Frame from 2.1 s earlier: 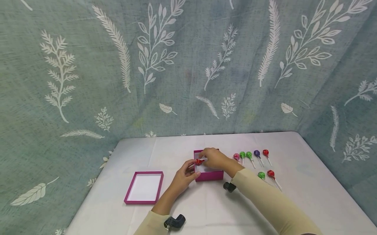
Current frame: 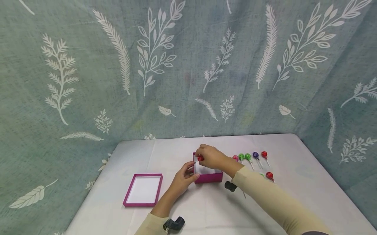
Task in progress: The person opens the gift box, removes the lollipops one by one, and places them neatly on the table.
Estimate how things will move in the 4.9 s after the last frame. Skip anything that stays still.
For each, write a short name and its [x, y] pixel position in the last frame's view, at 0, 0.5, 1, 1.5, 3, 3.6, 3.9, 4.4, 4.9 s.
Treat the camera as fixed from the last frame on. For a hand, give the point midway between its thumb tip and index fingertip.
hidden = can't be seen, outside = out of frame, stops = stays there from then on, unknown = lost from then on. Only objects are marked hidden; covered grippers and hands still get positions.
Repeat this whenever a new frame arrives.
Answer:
red lollipop with white stick: [201, 158] [209, 157] [222, 157] [233, 158] [262, 164] [273, 169] [276, 171] [280, 175] [280, 174]
right hand: [191, 160] [198, 159] [211, 159] [222, 160] [251, 165] [262, 169] [265, 171] [270, 174] [270, 174]

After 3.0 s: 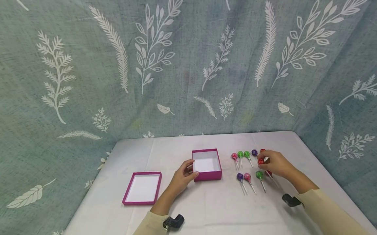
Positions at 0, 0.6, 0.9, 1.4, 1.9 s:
red lollipop with white stick: [261, 162] [271, 167] [274, 169] [278, 172] [279, 172]
right hand: [250, 163] [261, 167] [264, 169] [268, 171] [269, 171]

